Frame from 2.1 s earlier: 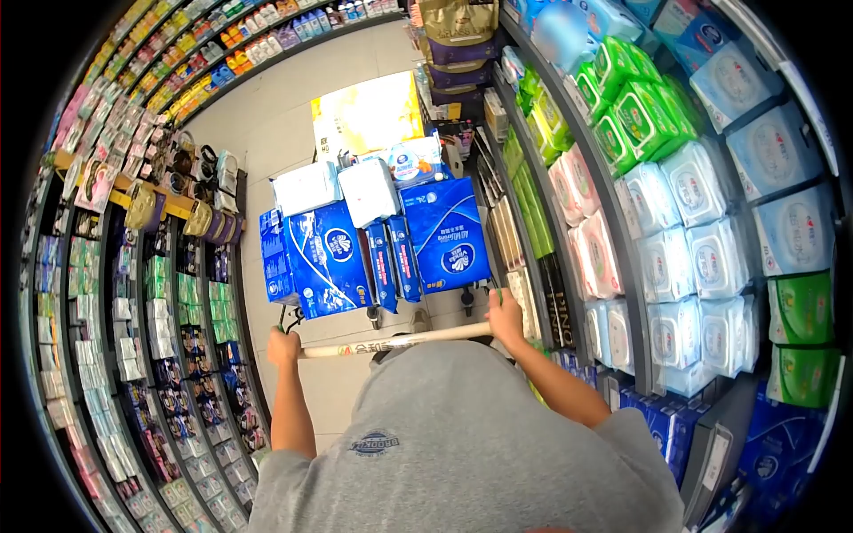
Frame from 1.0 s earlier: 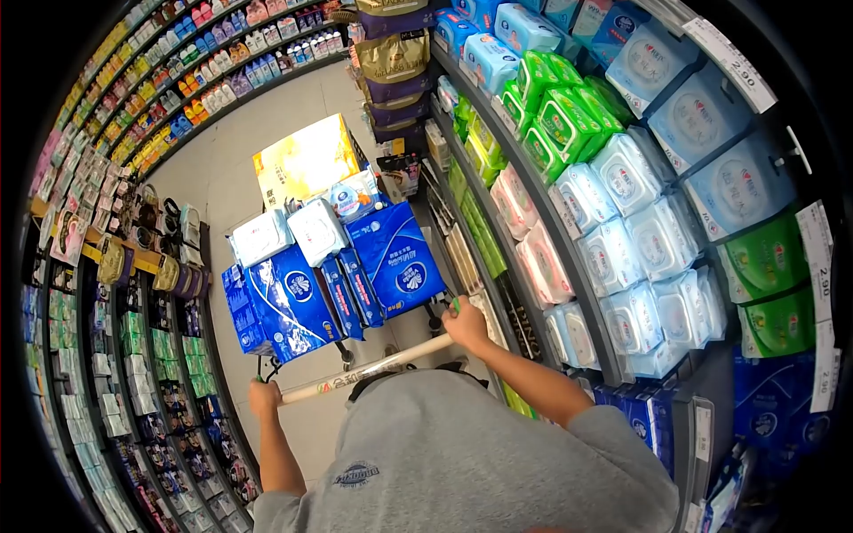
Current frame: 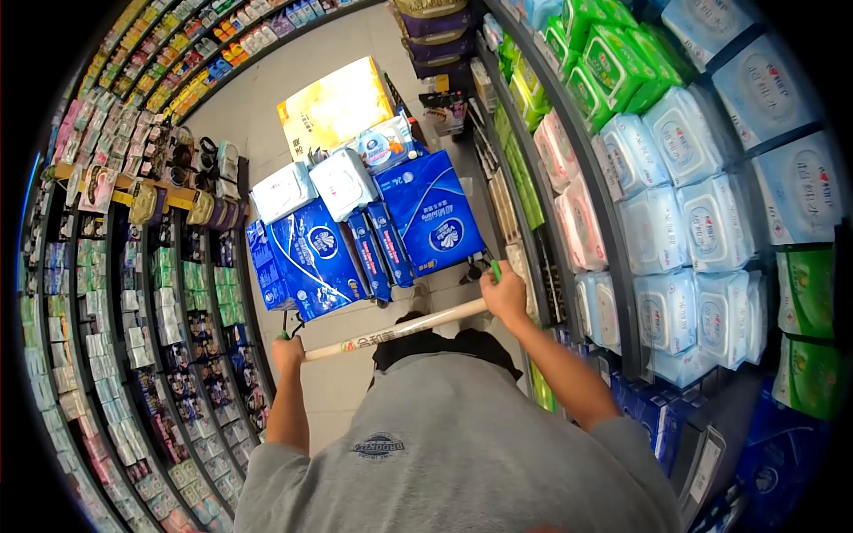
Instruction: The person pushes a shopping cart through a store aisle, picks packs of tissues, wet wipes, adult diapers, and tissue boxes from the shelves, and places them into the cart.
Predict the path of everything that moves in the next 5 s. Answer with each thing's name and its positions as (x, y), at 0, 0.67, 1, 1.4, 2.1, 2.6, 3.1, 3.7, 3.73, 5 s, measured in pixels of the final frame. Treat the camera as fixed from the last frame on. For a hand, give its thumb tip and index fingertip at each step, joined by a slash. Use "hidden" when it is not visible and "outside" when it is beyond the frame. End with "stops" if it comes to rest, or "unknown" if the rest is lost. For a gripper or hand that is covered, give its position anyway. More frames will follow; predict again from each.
shopping cart: (367, 229) (370, 245) (377, 252) (366, 280) (372, 337) (378, 369) (393, 394) (408, 426) (409, 427) (442, 490)
left hand: (296, 339)/(290, 343) (299, 345)/(293, 349) (295, 349)/(290, 354) (293, 366)/(287, 371) (297, 400)/(292, 403) (306, 424)/(298, 423) (311, 438)/(304, 437) (320, 459)/(316, 459) (320, 459)/(316, 459) (350, 507)/(343, 505)
right hand: (486, 274)/(492, 272) (490, 302)/(497, 299) (489, 309)/(495, 307) (484, 340)/(490, 337) (481, 391)/(488, 388) (487, 423)/(494, 420) (489, 447)/(497, 444) (495, 471)/(503, 465) (496, 472)/(503, 467) (512, 515)/(517, 510)

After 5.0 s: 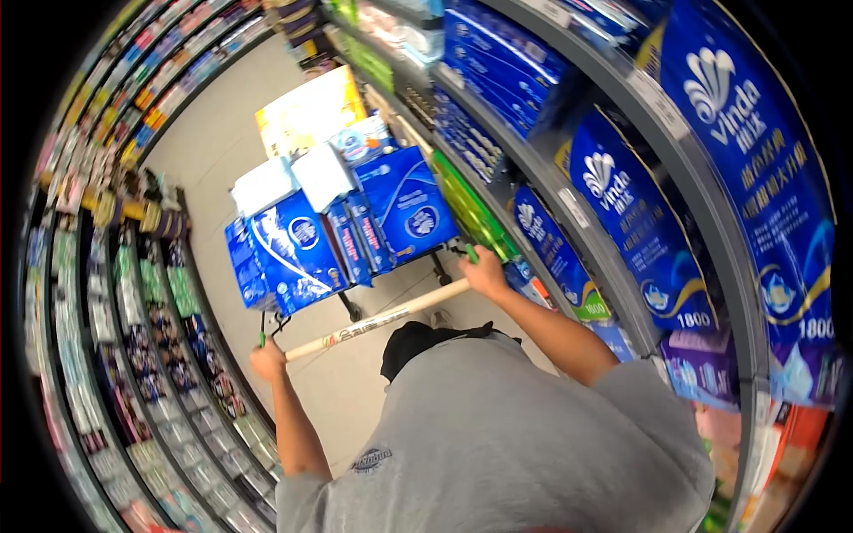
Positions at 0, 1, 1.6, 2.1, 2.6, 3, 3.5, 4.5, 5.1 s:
shopping cart: (346, 224) (390, 271) (445, 329) (478, 357) (475, 350) (478, 348) (474, 361) (518, 461) (531, 488)
left hand: (268, 335)/(267, 349) (323, 392)/(316, 394) (372, 439)/(366, 446) (408, 458)/(399, 464) (401, 450)/(394, 457) (403, 447)/(397, 457) (402, 458)/(395, 459) (442, 522)/(438, 524) outside
right hand: (463, 259)/(470, 258) (506, 293)/(520, 276) (547, 329)/(558, 324) (572, 344)/(579, 342) (579, 348)/(582, 343) (582, 340)/(584, 335) (582, 341)/(585, 335) (610, 425)/(616, 401) (616, 453)/(625, 435)

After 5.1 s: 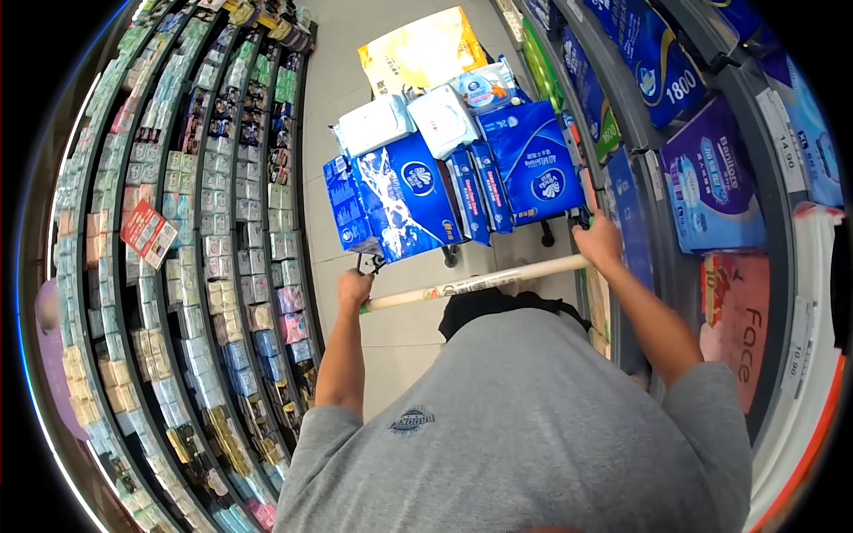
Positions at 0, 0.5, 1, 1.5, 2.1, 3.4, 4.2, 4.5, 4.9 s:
shopping cart: (460, 173) (476, 214) (493, 244) (496, 229) (485, 189) (495, 186) stops
purple Banitore adult diaper pack: (713, 180) (713, 180) (713, 180) (713, 180) (713, 180) (699, 190) (693, 174) (679, 175) (667, 187)
left hand: (371, 276)/(366, 282) (390, 301)/(384, 309) (390, 315)/(383, 320) (392, 300)/(384, 306) (387, 269)/(380, 273) (713, 106)/(710, 109) (693, 147)/(679, 117) (659, 148)/(655, 123) (627, 157)/(633, 134)
right hand: (578, 228)/(596, 221) (587, 271)/(600, 263) (584, 300)/(598, 296) (589, 293)/(598, 292) (588, 256)/(598, 254) (719, 247)/(720, 241) (695, 248)/(715, 238) (696, 254)/(715, 239) (698, 251)/(706, 239)

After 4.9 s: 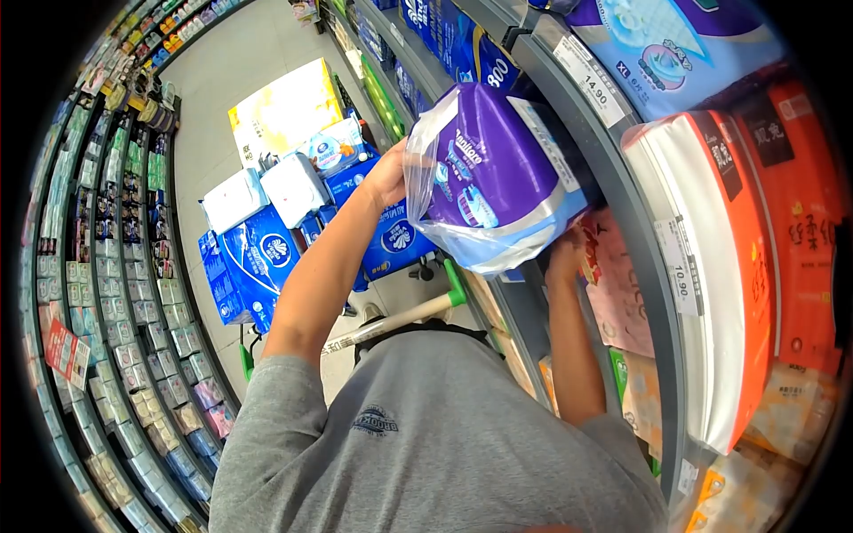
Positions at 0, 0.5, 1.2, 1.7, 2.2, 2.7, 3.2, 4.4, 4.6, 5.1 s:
shopping cart: (329, 229) (329, 229) (329, 229) (329, 229) (329, 229) (329, 229) (329, 229) (329, 248) (326, 257) (329, 291)
purple Banitore adult diaper pack: (504, 176) (491, 184) (346, 103) (267, 93) (277, 107) (275, 109) (280, 114) stops
left hand: (433, 163)/(440, 136) (416, 145)/(428, 134) (242, 153)/(255, 148) (195, 142)/(217, 131) (206, 142)/(228, 145) (207, 157)/(220, 164) (193, 304)/(200, 305) (251, 345)/(246, 333) (249, 353)/(246, 343) (258, 386)/(252, 381)
right hand: (561, 228)/(568, 211) (563, 230)/(566, 224) (461, 122)/(455, 97) (295, 13)/(310, 20) (278, 19)/(303, 25) (294, 67)/(309, 56) (448, 209)/(448, 212) (426, 303)/(448, 293) (427, 311)/(450, 300) (438, 354)/(461, 338)

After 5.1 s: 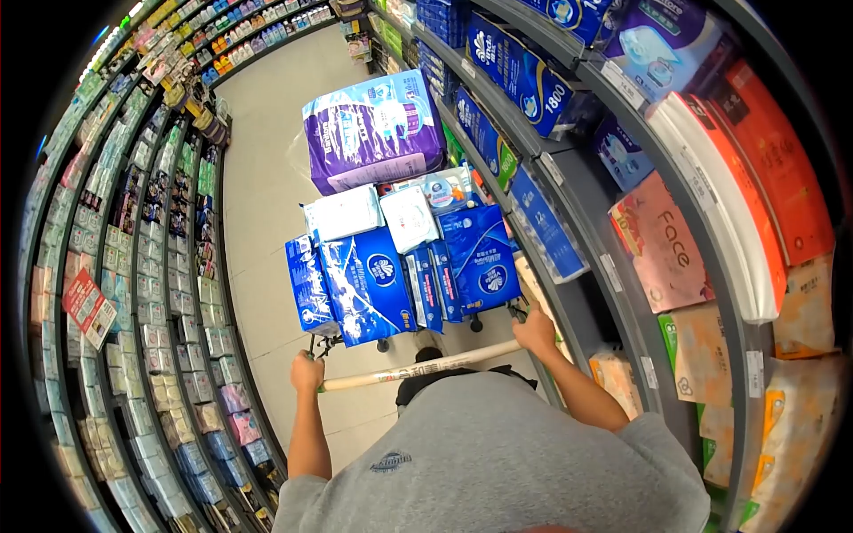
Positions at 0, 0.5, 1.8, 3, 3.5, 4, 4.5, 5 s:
shopping cart: (411, 266) (424, 317) (451, 356) (456, 378) (460, 378) (470, 372) (484, 389) (494, 424)
left hand: (318, 361)/(311, 357) (331, 402)/(321, 399) (352, 439)/(349, 436) (356, 456)/(356, 454) (359, 459)/(359, 456) (371, 459)/(369, 457) (389, 479)/(381, 476) (410, 506)/(402, 502)
right hand: (515, 321)/(534, 309) (530, 370)/(548, 358) (554, 410)/(566, 398) (555, 430)/(569, 419) (562, 428)/(571, 419) (573, 419)/(581, 410) (587, 419)/(591, 412) (599, 438)/(606, 428)

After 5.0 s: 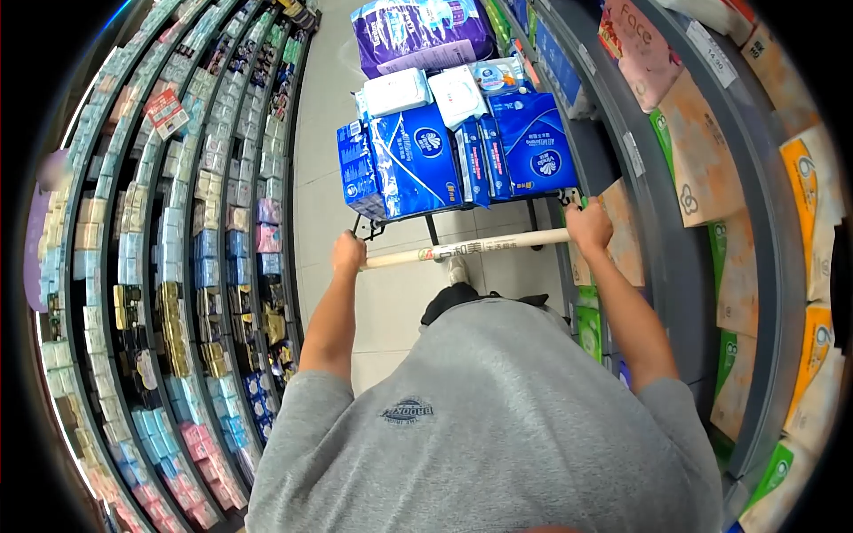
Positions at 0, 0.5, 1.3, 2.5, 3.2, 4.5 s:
shopping cart: (456, 147) (456, 176) (455, 200) (456, 211) (459, 217) (574, 283)
left hand: (358, 240)/(354, 241) (352, 267)/(347, 267) (351, 289)/(344, 290) (351, 295)/(343, 296) (317, 263)/(304, 259) unknown
right hand: (574, 206)/(588, 208) (574, 241)/(591, 240) (573, 272)/(588, 271) (572, 284)/(588, 279) (580, 281)/(596, 271) unknown

